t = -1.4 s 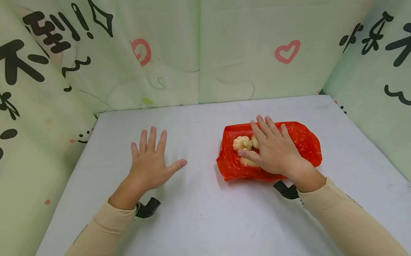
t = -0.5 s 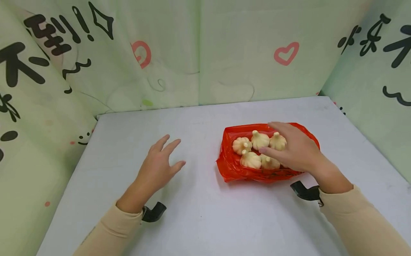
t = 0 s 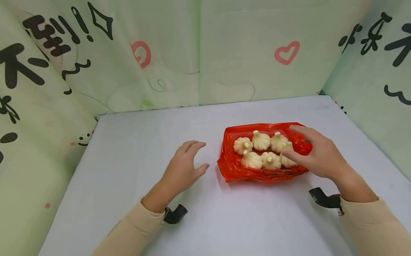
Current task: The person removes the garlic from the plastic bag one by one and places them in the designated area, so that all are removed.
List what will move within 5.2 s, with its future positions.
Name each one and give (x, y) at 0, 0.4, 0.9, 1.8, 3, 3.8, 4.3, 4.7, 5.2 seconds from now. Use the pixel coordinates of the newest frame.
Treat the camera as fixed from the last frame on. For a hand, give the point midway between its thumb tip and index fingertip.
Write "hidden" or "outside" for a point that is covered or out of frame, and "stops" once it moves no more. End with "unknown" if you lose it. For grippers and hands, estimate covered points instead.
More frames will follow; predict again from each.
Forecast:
white garlic bulb: (252, 160) (252, 160) (252, 160) (252, 160) (253, 161) (254, 157) (253, 152) (245, 147) (234, 143)
left hand: (212, 155) (231, 158) (239, 153) (254, 148) (253, 153) (255, 148) (253, 142) (248, 135) (238, 128)
right hand: (289, 141) (300, 141) (311, 141) (314, 147) stops

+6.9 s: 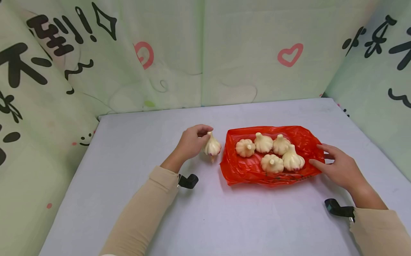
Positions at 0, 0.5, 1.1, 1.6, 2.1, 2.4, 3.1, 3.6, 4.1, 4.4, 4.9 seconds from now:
left hand: (216, 132) (217, 134) (218, 135) (219, 135) (218, 136) (219, 136) (220, 139) (215, 141) (214, 141) (213, 142) (214, 133)

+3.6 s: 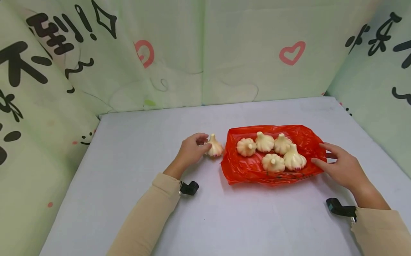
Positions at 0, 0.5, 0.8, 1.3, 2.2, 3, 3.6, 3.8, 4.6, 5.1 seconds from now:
left hand: (215, 140) (214, 141) (214, 141) (215, 132) (242, 132) (257, 142) (258, 145) (258, 146) (257, 143) (254, 134)

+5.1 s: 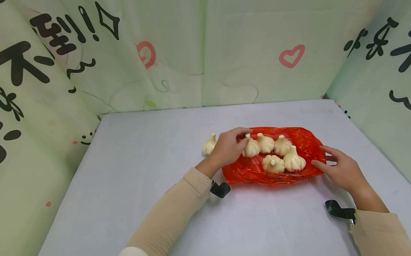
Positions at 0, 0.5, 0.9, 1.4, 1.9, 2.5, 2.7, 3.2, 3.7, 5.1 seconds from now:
white garlic bulb: (250, 147) (246, 146) (239, 142) (228, 140) (214, 141) (200, 145) (196, 146) (192, 148) stops
left hand: (255, 135) (251, 133) (243, 129) (233, 127) (220, 127) (205, 132) (204, 133) (199, 137) stops

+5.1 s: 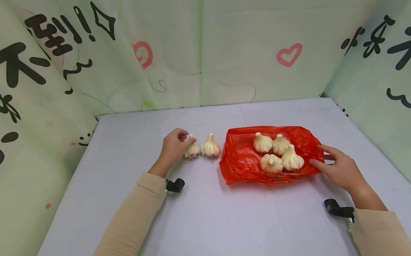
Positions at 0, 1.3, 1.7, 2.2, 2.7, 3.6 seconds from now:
left hand: (198, 138) (221, 129) (245, 133) (265, 145) (273, 154) (277, 162)

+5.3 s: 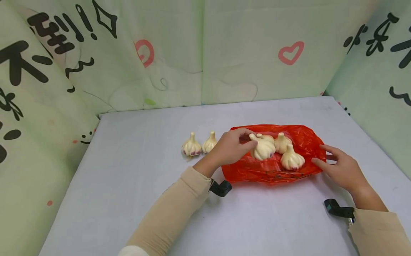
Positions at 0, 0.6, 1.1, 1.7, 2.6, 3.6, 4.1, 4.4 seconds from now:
white garlic bulb: (263, 148) (249, 143) (228, 140) (209, 142) (180, 143) (169, 148) stops
left hand: (261, 140) (248, 134) (233, 128) (217, 128) (188, 130) (177, 137) stops

